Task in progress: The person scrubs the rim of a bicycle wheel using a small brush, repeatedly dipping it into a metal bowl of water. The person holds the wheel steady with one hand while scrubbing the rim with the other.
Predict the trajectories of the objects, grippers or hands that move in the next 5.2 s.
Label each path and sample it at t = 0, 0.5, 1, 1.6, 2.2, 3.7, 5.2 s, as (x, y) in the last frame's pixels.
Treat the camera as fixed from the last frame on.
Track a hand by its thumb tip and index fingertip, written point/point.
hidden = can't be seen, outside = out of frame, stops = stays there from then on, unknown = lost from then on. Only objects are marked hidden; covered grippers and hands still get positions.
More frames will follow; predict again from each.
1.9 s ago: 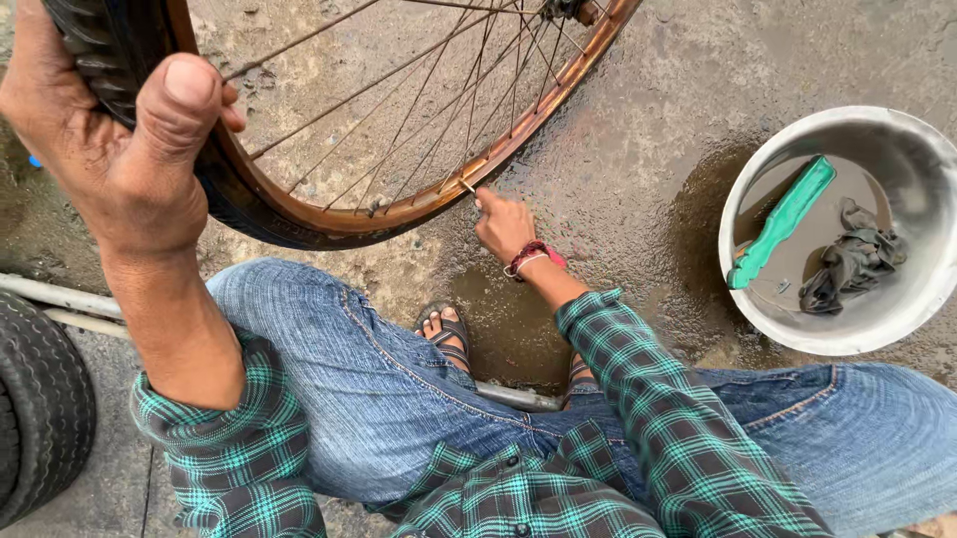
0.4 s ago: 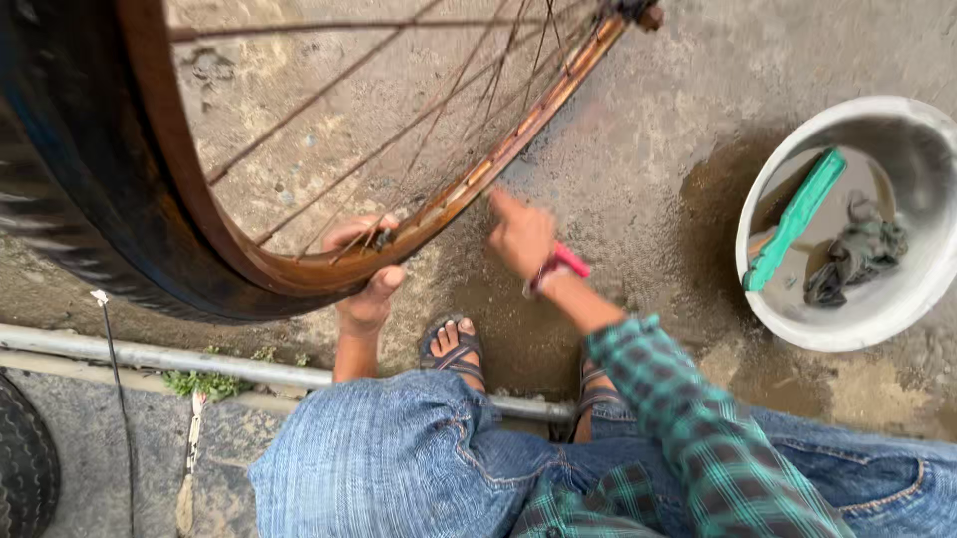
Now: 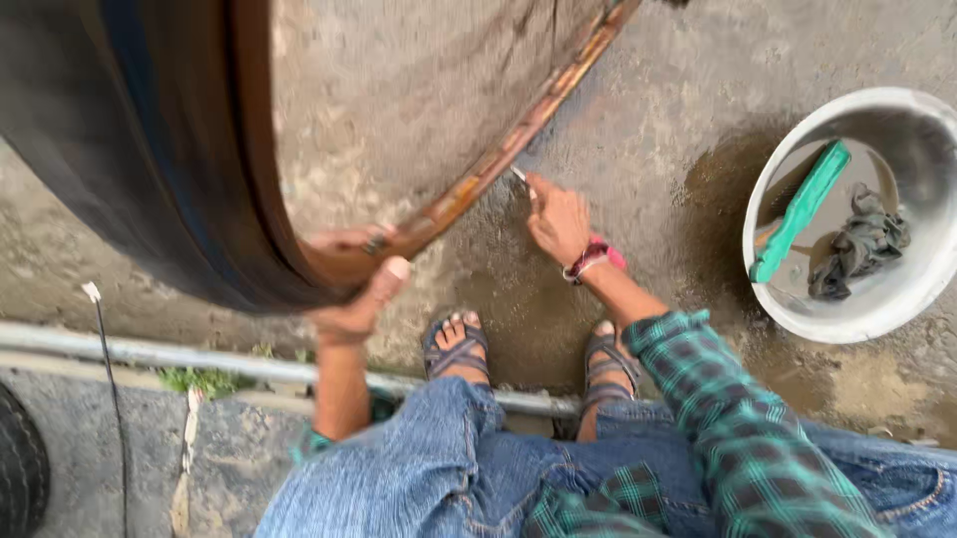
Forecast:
rusty spoked bicycle wheel: (277, 239) (262, 226) (256, 233) (263, 235) (243, 237) (267, 236) (261, 245)
small brush with pink handle: (597, 245) (547, 270) (578, 284) (601, 252) (590, 260) (604, 218) (593, 246)
right hand: (539, 200)/(530, 182) (511, 226)/(506, 207) (521, 234)/(518, 195) (528, 222)/(526, 189) (521, 219)/(520, 196) (527, 199)/(520, 189) (514, 218)/(515, 186)

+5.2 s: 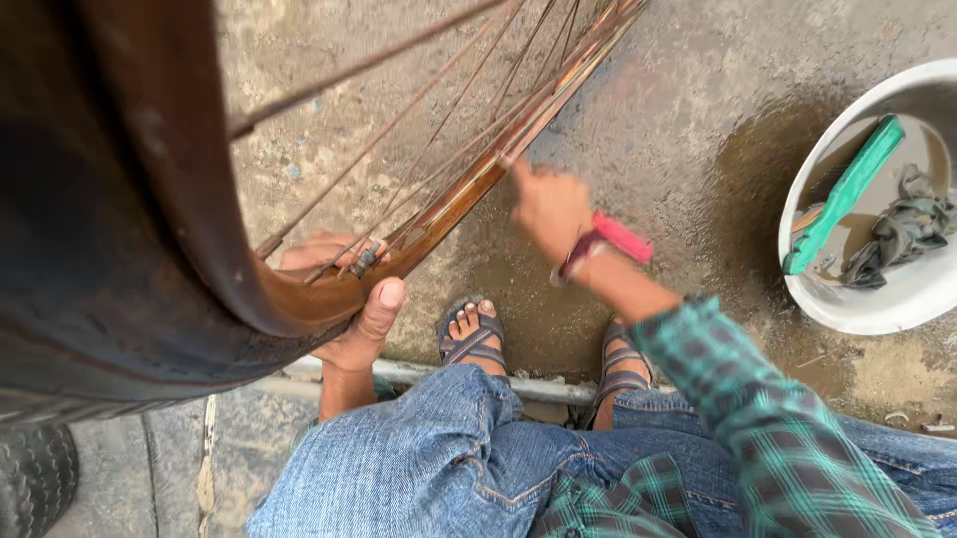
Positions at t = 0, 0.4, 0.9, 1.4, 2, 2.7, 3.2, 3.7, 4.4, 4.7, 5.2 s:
rusty spoked bicycle wheel: (239, 276) (232, 266) (221, 248) (216, 238) (210, 241) (199, 256) (199, 273) (207, 268) (208, 273) (204, 260) (205, 252)
small brush with pink handle: (604, 227) (608, 203) (598, 215) (597, 214) (564, 264) (549, 259) (574, 276) (573, 275) (570, 257) (616, 244) (562, 246)
left hand: (401, 287)/(348, 252) (390, 282)/(341, 254) (379, 275)/(299, 237) (376, 273)/(307, 237) (369, 267)/(320, 242) (366, 269)/(315, 244) (362, 275)/(305, 247) (367, 272)/(312, 248) (370, 284)/(323, 257) (370, 281)/(312, 251) (371, 273)/(300, 244)
right hand: (517, 201)/(517, 167) (515, 200)/(513, 169) (513, 200)/(510, 164) (519, 196)/(514, 170) (506, 204)/(497, 171) (512, 200)/(497, 177) (509, 210)/(494, 187) (509, 222)/(497, 199) (516, 206)/(503, 194) (536, 193)/(524, 181) (512, 203)/(503, 197)

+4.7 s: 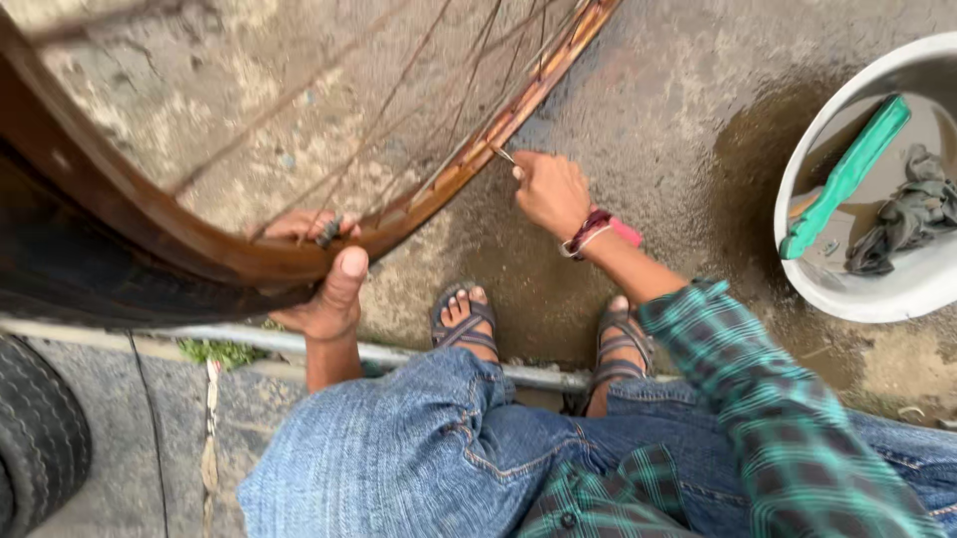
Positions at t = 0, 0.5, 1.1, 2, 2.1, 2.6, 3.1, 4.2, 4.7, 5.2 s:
rusty spoked bicycle wheel: (187, 236) (189, 229) (210, 228) (191, 229) (189, 234) (197, 227) (193, 238) (194, 263) (184, 262) (188, 258)
small brush with pink handle: (613, 226) (559, 229) (597, 154) (601, 149) (608, 137) (609, 157) (530, 146) (522, 124) (583, 223) (580, 234)
left hand: (354, 259)/(297, 229) (356, 251)/(286, 223) (353, 253)/(303, 223) (363, 252)/(307, 228) (361, 259)/(298, 230) (374, 255)/(322, 232) (356, 254)/(300, 229) (364, 260)/(312, 237) (354, 257)/(294, 233) (346, 257)/(291, 229)
right hand: (531, 176)/(519, 165) (506, 187)/(497, 180) (516, 160)/(510, 150) (510, 144)/(516, 144) (512, 153)/(519, 151) (511, 175)/(511, 163) (541, 154)/(539, 152) (527, 140)/(520, 159) (516, 153)/(510, 157) (509, 154)/(508, 173)

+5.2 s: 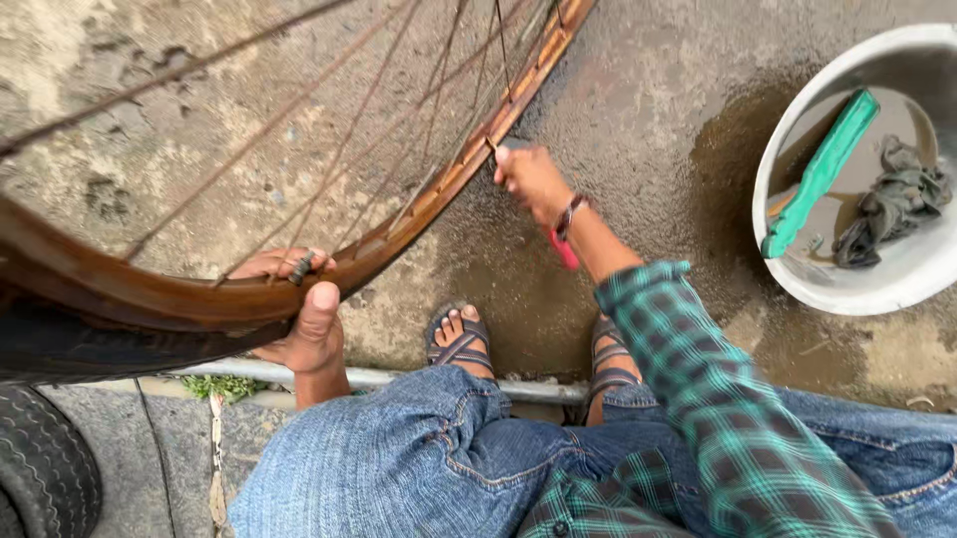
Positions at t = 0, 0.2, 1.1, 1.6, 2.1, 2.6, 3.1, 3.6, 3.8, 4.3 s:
rusty spoked bicycle wheel: (165, 296) (166, 283) (175, 278) (188, 278) (171, 275) (168, 269) (162, 307) (168, 296) (161, 286) (161, 274)
small brush with pink handle: (561, 244) (473, 174) (581, 173) (583, 167) (601, 160) (620, 130) (588, 197) (560, 230) stops
left hand: (322, 284)/(267, 260) (321, 283)/(264, 263) (335, 280)/(291, 261) (341, 278)/(290, 256) (338, 281)/(305, 264) (324, 282)/(272, 262) (342, 291)/(288, 263) (333, 290)/(280, 265) (335, 291)/(279, 269) (329, 282)/(273, 264)
right hand: (486, 170)/(486, 188) (481, 179)/(487, 193) (502, 143)/(497, 138) (501, 145)/(492, 139) (494, 146)/(495, 139) (514, 165)/(541, 161) (516, 155)/(509, 152) (498, 181)/(489, 178) (510, 170)/(504, 166) (502, 189)/(490, 175)

